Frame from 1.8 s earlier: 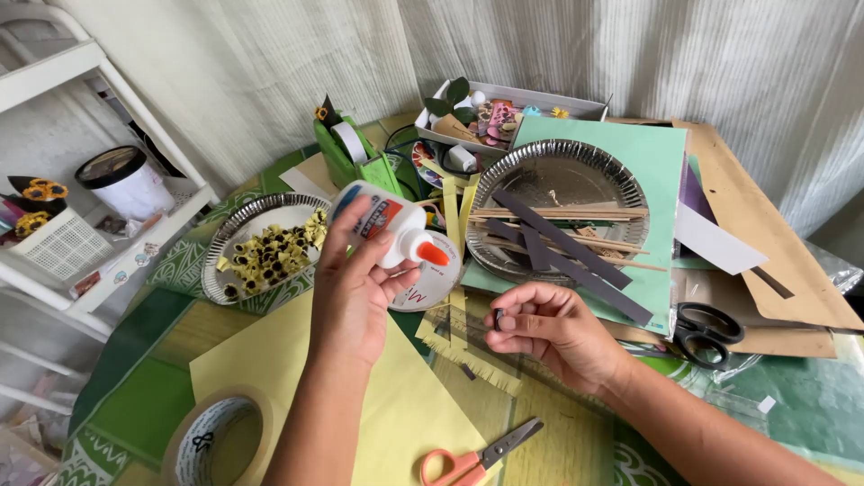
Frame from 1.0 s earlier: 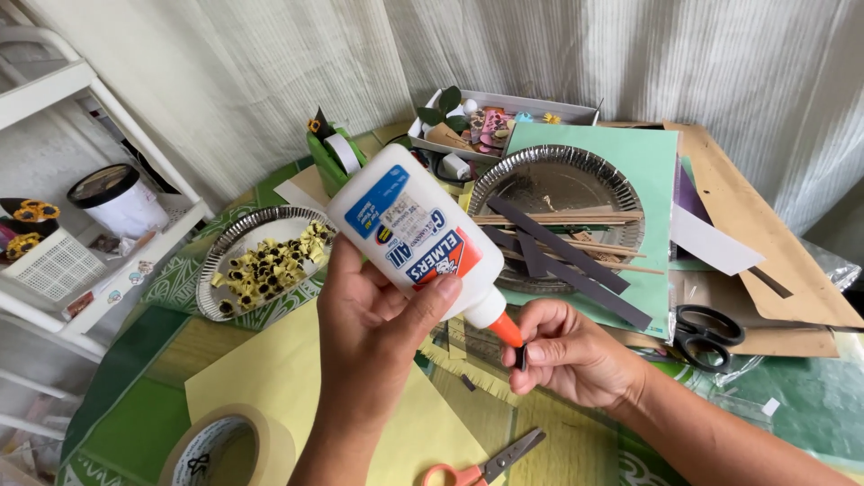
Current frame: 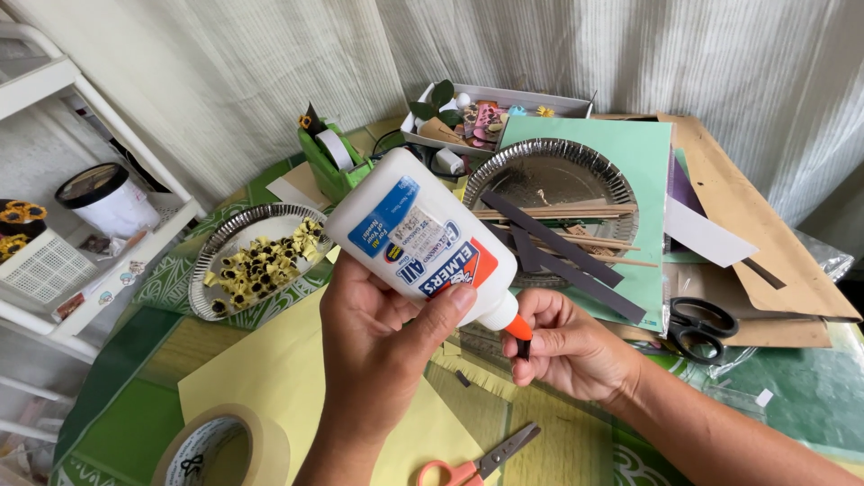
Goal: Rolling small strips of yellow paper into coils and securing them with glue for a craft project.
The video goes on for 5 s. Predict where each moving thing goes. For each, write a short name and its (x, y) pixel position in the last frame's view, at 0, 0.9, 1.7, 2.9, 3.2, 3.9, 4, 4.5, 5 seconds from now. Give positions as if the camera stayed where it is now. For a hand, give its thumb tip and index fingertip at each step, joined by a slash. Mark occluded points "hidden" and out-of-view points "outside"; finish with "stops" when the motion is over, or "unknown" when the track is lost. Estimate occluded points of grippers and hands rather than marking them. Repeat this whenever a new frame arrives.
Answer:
white glue bottle with orange nozzle: (424, 240) (430, 243) (420, 240) (437, 246) (436, 246) (388, 228) (383, 226) (381, 227) (388, 230)
small black paper coil: (522, 348) (524, 351) (515, 335) (493, 321) (495, 314) (502, 314) (503, 316) (507, 309) (511, 328)
left hand: (466, 292)/(428, 243) (479, 308)/(436, 249) (473, 299)/(428, 249) (479, 295)/(427, 242) (479, 294)/(420, 239) (442, 276)/(391, 227) (436, 273)/(388, 225) (426, 268)/(382, 226) (431, 271)/(391, 226)
right hand: (530, 346)/(528, 333) (530, 347)/(520, 331) (513, 329)/(513, 306) (501, 314)/(505, 289) (504, 313)/(506, 281) (507, 318)/(492, 260) (509, 321)/(489, 261) (513, 315)/(492, 252) (517, 334)/(489, 250)

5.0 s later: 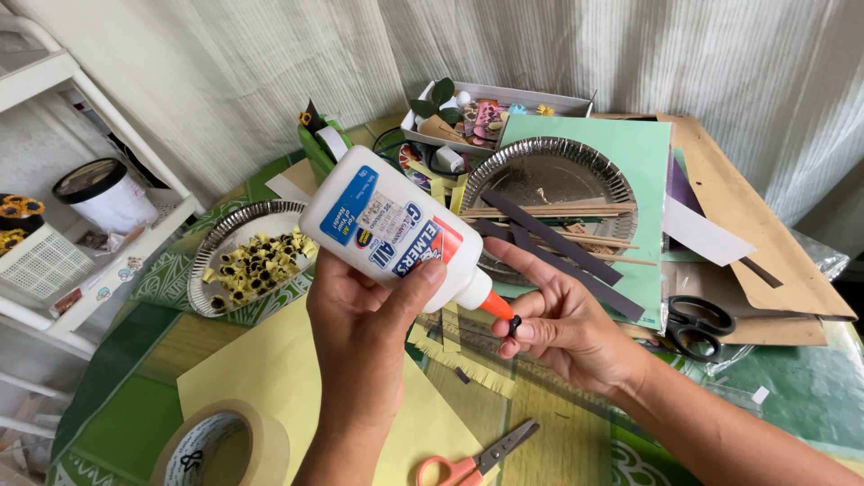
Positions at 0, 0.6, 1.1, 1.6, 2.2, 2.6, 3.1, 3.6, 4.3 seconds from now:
white glue bottle with orange nozzle: (393, 227) (391, 231) (424, 244) (374, 222) (346, 215) (370, 220) (363, 220) (366, 218) (334, 222)
small black paper coil: (513, 325) (484, 358) (486, 351) (487, 345) (509, 325) (500, 338) (510, 336) (507, 338) (500, 324)
left hand: (435, 268)/(395, 222) (434, 286)/(394, 242) (466, 307)/(434, 251) (424, 278)/(382, 235) (398, 273)/(350, 228) (435, 293)/(376, 234) (441, 294)/(377, 237) (437, 292)/(370, 233) (317, 215)/(345, 222)
right hand: (520, 331)/(491, 248) (502, 365)/(524, 274) (499, 357)/(516, 281) (503, 347)/(526, 280) (517, 329)/(504, 242) (509, 343)/(503, 245) (514, 344)/(489, 278) (515, 344)/(489, 270) (508, 328)/(502, 251)

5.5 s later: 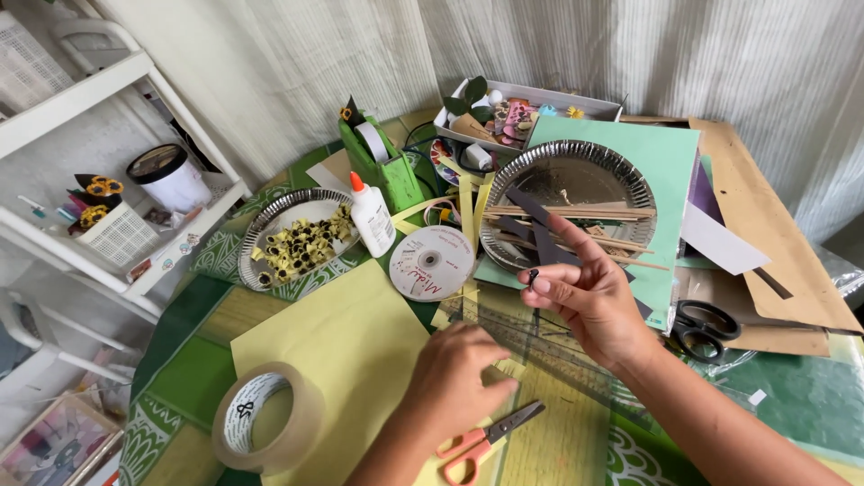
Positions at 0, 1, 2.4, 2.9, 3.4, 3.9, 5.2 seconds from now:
small black paper coil: (532, 277) (515, 327) (487, 335) (492, 334) (494, 338) (490, 339) (487, 343)
fringed yellow paper strip: (505, 369) (453, 317) (454, 360) (451, 366) (449, 368) stops
left hand: (513, 383)/(509, 354) (404, 308)/(410, 302) (480, 353)/(477, 360) (490, 357)/(484, 365) (487, 354)/(477, 366) stops
right hand: (542, 284)/(550, 221) (522, 335)/(497, 264) (500, 342)/(517, 250) (505, 347)/(548, 253) (504, 352)/(555, 257) (504, 356)/(557, 261) (502, 363)/(559, 281)

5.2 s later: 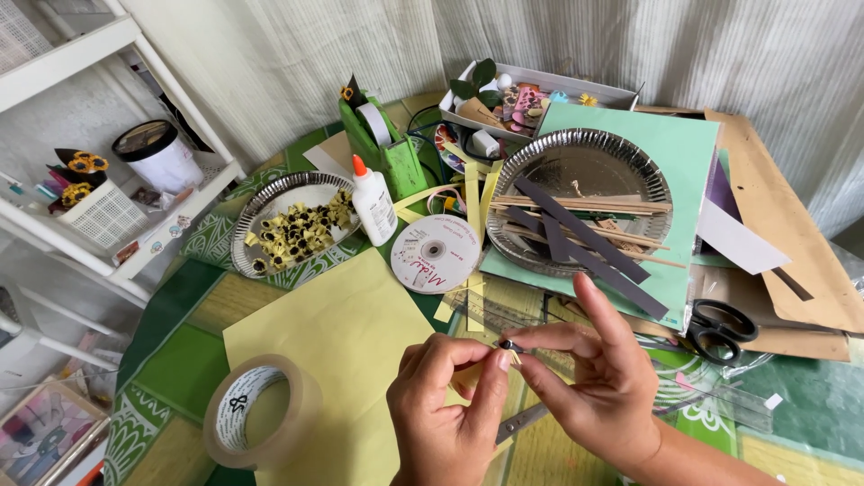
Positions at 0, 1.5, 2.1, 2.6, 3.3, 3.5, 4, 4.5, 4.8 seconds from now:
fringed yellow paper strip: (467, 378) (471, 383) (472, 380) (466, 380) (471, 372) (475, 357) (464, 317) (454, 300) (490, 287)
left hand: (503, 354)/(490, 368) (512, 356)/(500, 367) (513, 354)/(497, 362) (501, 351)/(493, 356) (502, 349)/(498, 340) (505, 352)/(474, 358) (496, 349)/(505, 347) stops
right hand: (519, 366)/(586, 279) (528, 355)/(557, 266) (526, 348)/(551, 256) (525, 345)/(547, 249) (527, 348)/(533, 243) (531, 351)/(554, 245) (526, 355)/(584, 269) (519, 350)/(589, 255) (523, 351)/(583, 257)

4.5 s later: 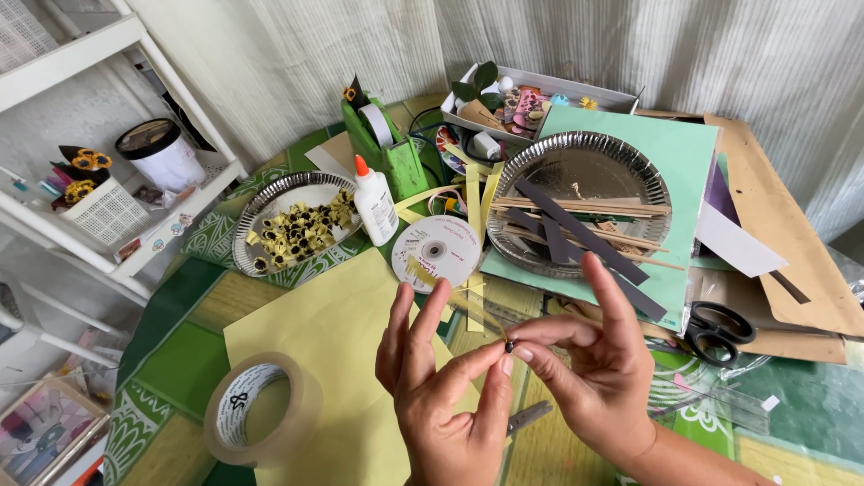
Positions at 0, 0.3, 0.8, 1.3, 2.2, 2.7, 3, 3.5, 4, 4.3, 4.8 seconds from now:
small black paper coil: (509, 347) (511, 348) (504, 346) (496, 345) (499, 366) (501, 360) (504, 358) (502, 354) (492, 353) (491, 349) (487, 347)
fringed yellow paper strip: (459, 301) (495, 288) (482, 292) (462, 292) (518, 355) (551, 356) (553, 357) (552, 355) (540, 364) (533, 363) (532, 366)
left hand: (502, 353)/(512, 348) (504, 355)/(512, 350) (501, 352)/(506, 346) (497, 351)/(498, 353) (491, 376)/(494, 375) (496, 367)/(495, 369) (504, 368)/(498, 365) (495, 364)/(495, 361) (479, 354)/(483, 362) (478, 350)/(484, 356) (474, 345)/(482, 355)
right hand: (523, 352)/(594, 257) (527, 352)/(588, 259) (526, 362)/(589, 275) (524, 360)/(584, 273) (510, 378)/(492, 356) (507, 369)/(510, 371) (511, 367)/(509, 367) (508, 363)/(507, 365) (501, 365)/(493, 361) (500, 365)/(493, 358) (496, 366)/(485, 352)

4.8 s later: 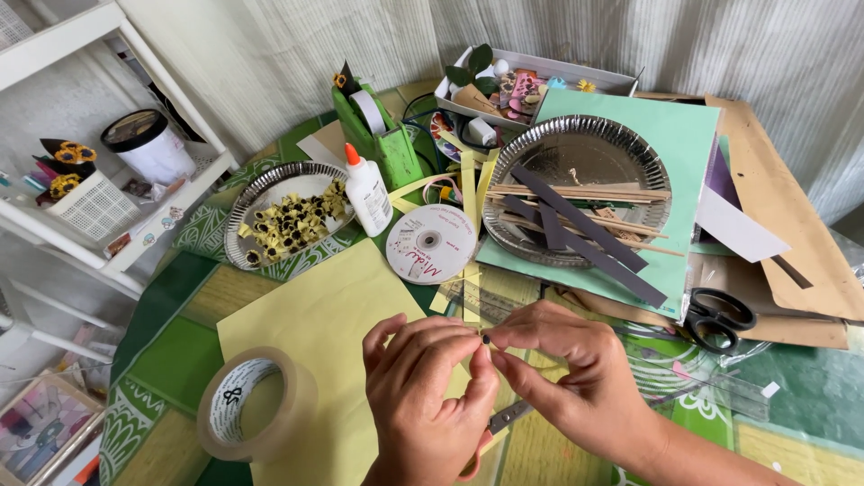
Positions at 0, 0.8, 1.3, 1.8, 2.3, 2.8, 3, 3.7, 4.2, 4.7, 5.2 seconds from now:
fringed yellow paper strip: (532, 358) (530, 360) (522, 361) (514, 363) (506, 364) (520, 376) (520, 378) (527, 371) (508, 356) (492, 340) (494, 320)
left hand: (472, 337)/(479, 348) (465, 341)/(472, 352) (454, 334)/(463, 349) (464, 328)/(473, 344) (470, 330)/(477, 349) (478, 342)/(472, 355) (488, 346)/(482, 339) (484, 340)/(489, 335) (480, 334)/(488, 344) (488, 339)/(486, 315) (492, 336)/(483, 297)
right hand: (495, 359)/(483, 344) (497, 363)/(480, 351) (499, 377)/(469, 345) (514, 361)/(480, 340) (516, 348)/(483, 338) (505, 352)/(484, 344) (504, 345)/(486, 346) (502, 334)/(486, 326) (502, 333)/(487, 329) (497, 330)/(482, 318) (502, 316)/(489, 303)

